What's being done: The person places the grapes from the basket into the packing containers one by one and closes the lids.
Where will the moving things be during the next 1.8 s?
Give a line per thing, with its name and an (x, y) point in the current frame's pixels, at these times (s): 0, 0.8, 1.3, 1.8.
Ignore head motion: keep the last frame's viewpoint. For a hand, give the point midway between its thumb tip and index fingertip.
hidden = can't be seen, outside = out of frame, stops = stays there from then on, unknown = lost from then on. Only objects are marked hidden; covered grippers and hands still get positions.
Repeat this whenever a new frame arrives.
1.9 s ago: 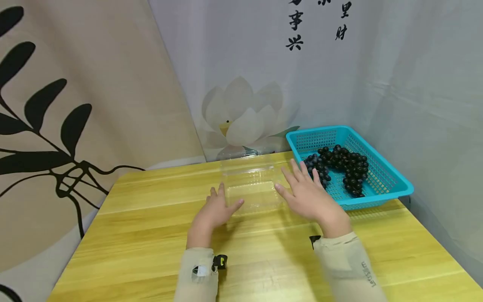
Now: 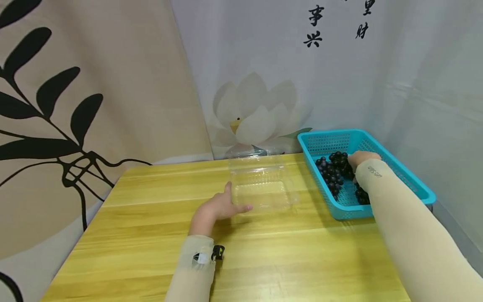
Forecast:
large bunch of black grapes: (347, 168) (351, 169) (362, 173) hidden
right hand: (352, 175) (354, 177) (362, 158) unknown

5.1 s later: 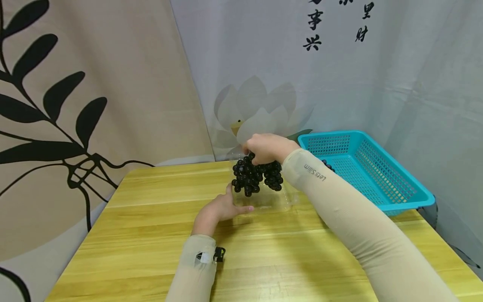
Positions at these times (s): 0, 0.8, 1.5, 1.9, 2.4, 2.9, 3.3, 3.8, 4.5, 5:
large bunch of black grapes: (257, 174) (258, 184) (261, 185) (261, 184) (259, 185) (259, 188) (258, 186) (249, 192) (247, 183) (248, 182)
right hand: (244, 160) (247, 171) (255, 171) (261, 173) (260, 176) (255, 177) (254, 176) (241, 189) (244, 180) (243, 182)

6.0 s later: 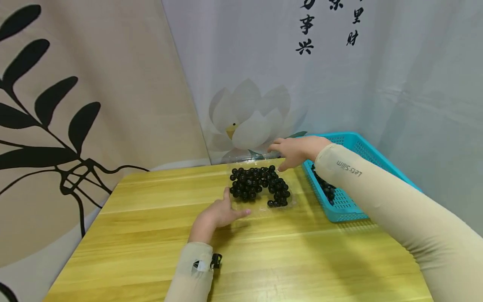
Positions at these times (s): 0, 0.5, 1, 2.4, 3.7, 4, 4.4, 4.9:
small bunch of dark purple grapes: (325, 186) (325, 186) (324, 182) (325, 181) hidden (344, 184) stops
right hand: (267, 161) (307, 160) (314, 167) (316, 171) unknown

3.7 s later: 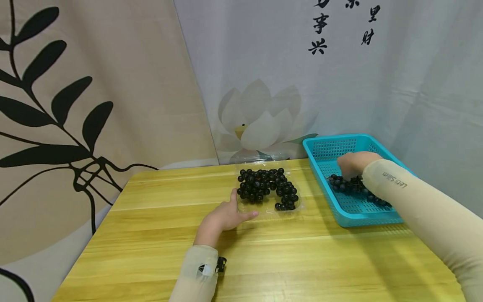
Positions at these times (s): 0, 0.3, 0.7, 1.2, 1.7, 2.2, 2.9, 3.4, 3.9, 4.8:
small bunch of dark purple grapes: hidden (360, 189) (359, 189) (361, 192) (360, 192) (358, 189) (362, 189) (358, 188) (359, 182) (340, 167)

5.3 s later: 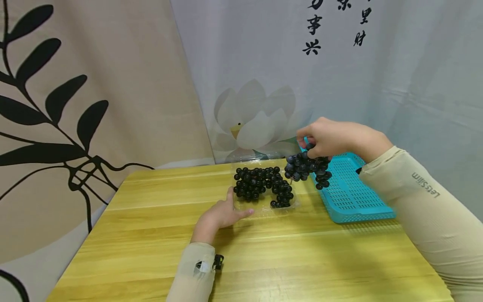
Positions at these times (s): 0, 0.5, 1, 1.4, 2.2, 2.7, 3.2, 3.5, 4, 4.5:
small bunch of dark purple grapes: (309, 167) (289, 176) (275, 188) (269, 194) (261, 201) (257, 202) (252, 200) (252, 200) (253, 200) (260, 200)
left hand: (237, 196) (238, 196) (238, 196) (238, 196) (238, 197) (239, 197) (239, 196) (238, 196) (238, 197) (238, 183)
right hand: (303, 152) (283, 161) (271, 175) (267, 182) (252, 196) (254, 202) (251, 197) (252, 198) (252, 198) (255, 177)

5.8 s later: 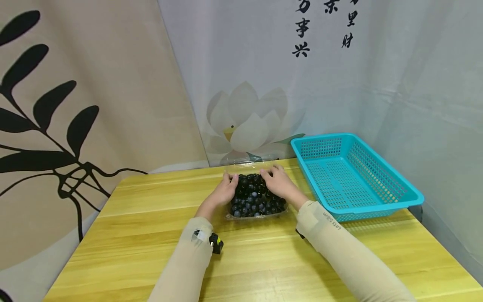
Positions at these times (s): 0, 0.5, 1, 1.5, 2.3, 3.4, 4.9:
left hand: (231, 175) (233, 178) (230, 178) (230, 177) (215, 158) (229, 196) (236, 197)
right hand: (259, 170) (259, 178) (263, 171) (275, 164) (283, 161) (280, 183) (284, 200)

